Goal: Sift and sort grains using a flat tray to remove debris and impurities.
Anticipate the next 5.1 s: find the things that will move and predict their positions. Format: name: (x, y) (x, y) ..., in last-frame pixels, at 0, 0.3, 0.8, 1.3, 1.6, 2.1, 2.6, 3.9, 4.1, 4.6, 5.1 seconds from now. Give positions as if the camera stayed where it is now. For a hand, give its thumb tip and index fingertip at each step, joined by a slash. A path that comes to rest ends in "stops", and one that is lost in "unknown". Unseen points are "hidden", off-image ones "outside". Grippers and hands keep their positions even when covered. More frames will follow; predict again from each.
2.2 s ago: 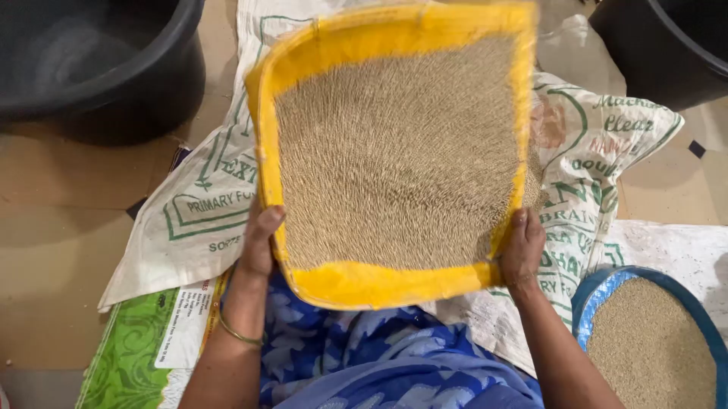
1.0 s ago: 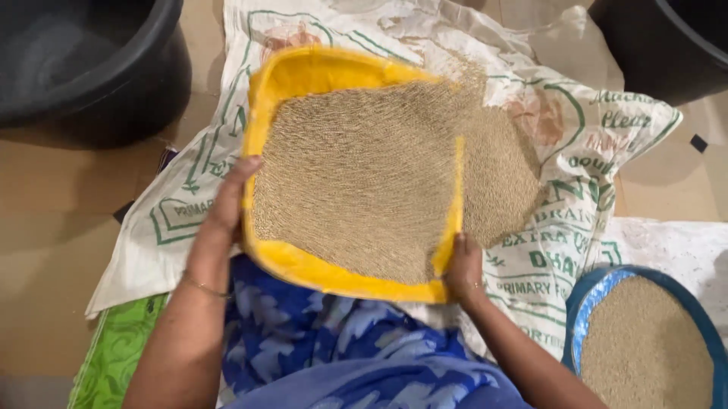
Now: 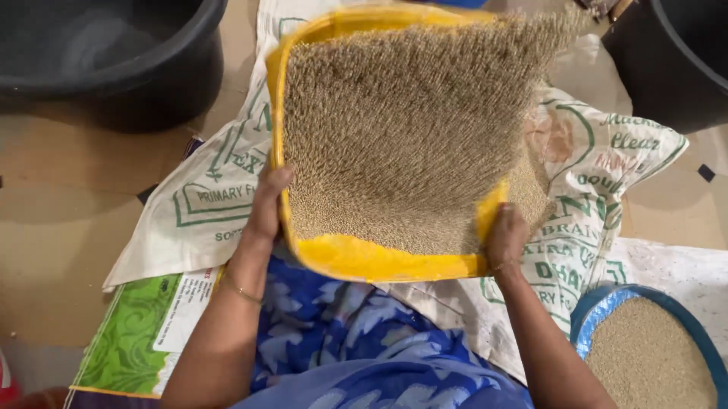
yellow winnowing tray: (392, 145) (387, 193) (407, 186) (365, 179) (381, 163) (384, 150) (427, 115) (375, 191) (390, 135) (417, 133) (375, 172)
left hand: (286, 186)/(292, 145) (301, 176)/(316, 176) (320, 171)/(330, 167) (265, 184)/(282, 181) (284, 164)/(292, 157) (281, 171)/(291, 158) (332, 123)/(330, 84) (276, 189)/(295, 184) (258, 196)/(271, 161) (321, 157)/(315, 108) (266, 159)/(286, 155)
right hand: (508, 205)/(497, 213) (493, 227)/(483, 238) (506, 221)/(501, 236) (480, 221)/(471, 227) (492, 206)/(482, 218) (498, 200)/(488, 211) (510, 200)/(497, 209) (491, 216)/(482, 225) (512, 198)/(501, 207) (508, 207)/(497, 220) (486, 232)/(478, 245)

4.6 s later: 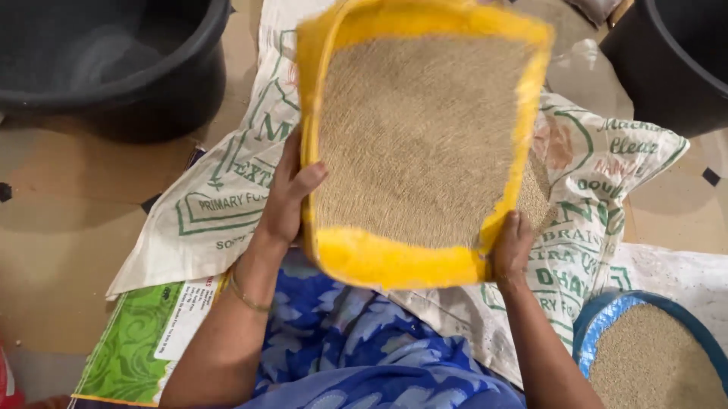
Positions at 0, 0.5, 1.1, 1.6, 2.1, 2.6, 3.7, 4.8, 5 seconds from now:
yellow winnowing tray: (416, 142) (375, 181) (378, 135) (387, 146) (421, 135) (364, 169) (381, 133) (370, 160) (356, 195)
left hand: (319, 168)/(314, 120) (267, 170)/(287, 165) (262, 173)/(270, 139) (257, 194)/(268, 153) (316, 146)/(318, 102) (253, 146)/(281, 144) (256, 171)/(267, 129) (276, 132)/(307, 136) (272, 169)/(282, 165)
right hand: (510, 214)/(498, 227) (488, 240)/(480, 253) (493, 199)/(484, 208) (510, 206)/(499, 218) (509, 209)/(500, 221) (479, 230)/(474, 244) (501, 193)/(494, 207) (481, 232)/(475, 244) (460, 226)/(454, 239)

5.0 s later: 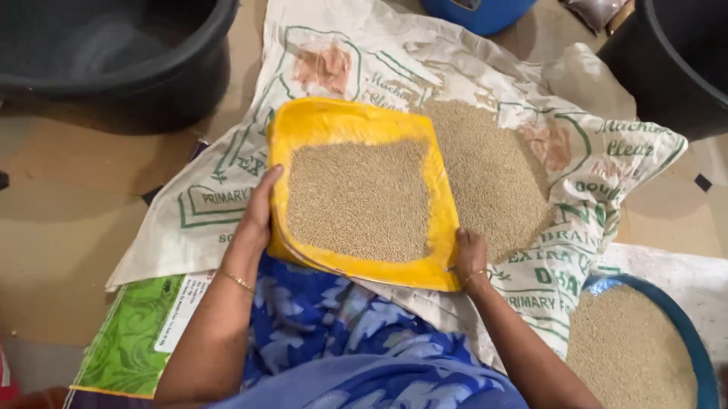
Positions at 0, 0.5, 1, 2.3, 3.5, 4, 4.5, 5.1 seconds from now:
yellow winnowing tray: (361, 193) (371, 189) (363, 180) (377, 135) (422, 127) (364, 160) (381, 125) (376, 140)
left hand: (279, 165)/(288, 161) (285, 168)/(303, 162) (277, 158)/(289, 152) (258, 167)/(265, 133) (342, 115)/(338, 88) (276, 133)/(303, 137) (282, 142)/(285, 119) (280, 143)/(291, 135)
right hand: (462, 226)/(455, 239) (479, 217)/(471, 228) (464, 201)/(465, 213) (486, 199)/(475, 208) (513, 203)/(501, 214) (466, 227)/(459, 239) (491, 186)/(482, 199) (479, 194)/(475, 202)

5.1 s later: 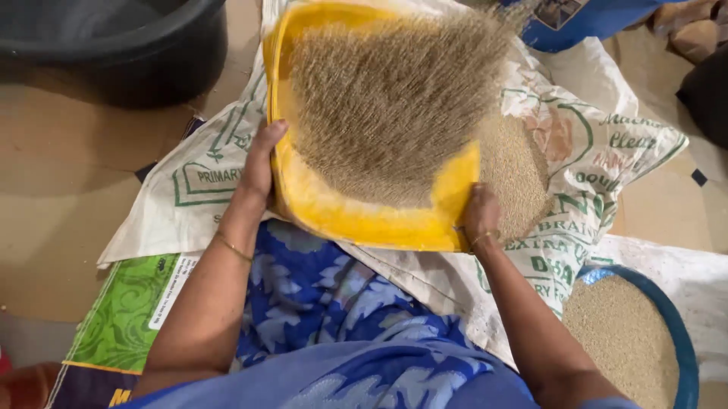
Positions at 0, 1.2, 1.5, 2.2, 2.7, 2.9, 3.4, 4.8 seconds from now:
yellow winnowing tray: (378, 127) (358, 177) (385, 116) (367, 171) (428, 139) (400, 167) (371, 157) (414, 151)
left hand: (279, 126)/(291, 118) (274, 156)/(284, 148) (275, 136)/(280, 88) (285, 149)/(303, 144) (354, 124)/(355, 112) (316, 145)/(329, 139) (259, 164)/(277, 135) (339, 125)/(351, 111)
right hand: (480, 187)/(474, 194) (464, 209)/(461, 222) (500, 175)/(492, 187) (474, 206)/(475, 216) (521, 200)/(512, 214) (496, 223)/(493, 234) (495, 209)/(483, 221) (504, 209)/(498, 222)

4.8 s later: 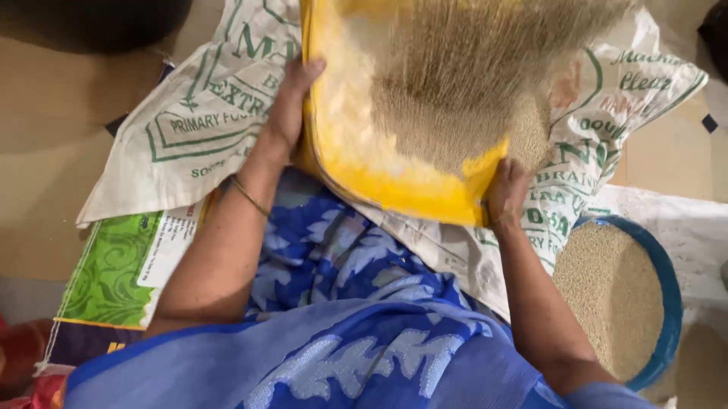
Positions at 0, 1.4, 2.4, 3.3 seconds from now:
yellow winnowing tray: (407, 97) (367, 94) (367, 115) (353, 137)
left hand: (320, 65)/(335, 50) (223, 110)/(235, 51) (260, 104)/(276, 96) (253, 121)/(275, 115)
right hand: (505, 160)/(497, 174) (512, 145)/(497, 160) (486, 172)/(482, 179) (476, 172)/(475, 183)

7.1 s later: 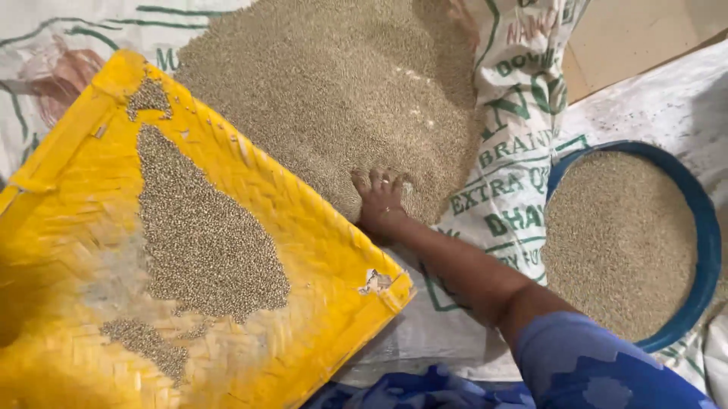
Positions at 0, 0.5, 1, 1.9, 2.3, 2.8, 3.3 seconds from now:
yellow winnowing tray: hidden hidden (217, 217) (446, 323) (462, 339) (458, 334) (468, 345)
white sack with green print: (330, 148) hidden hidden outside stops

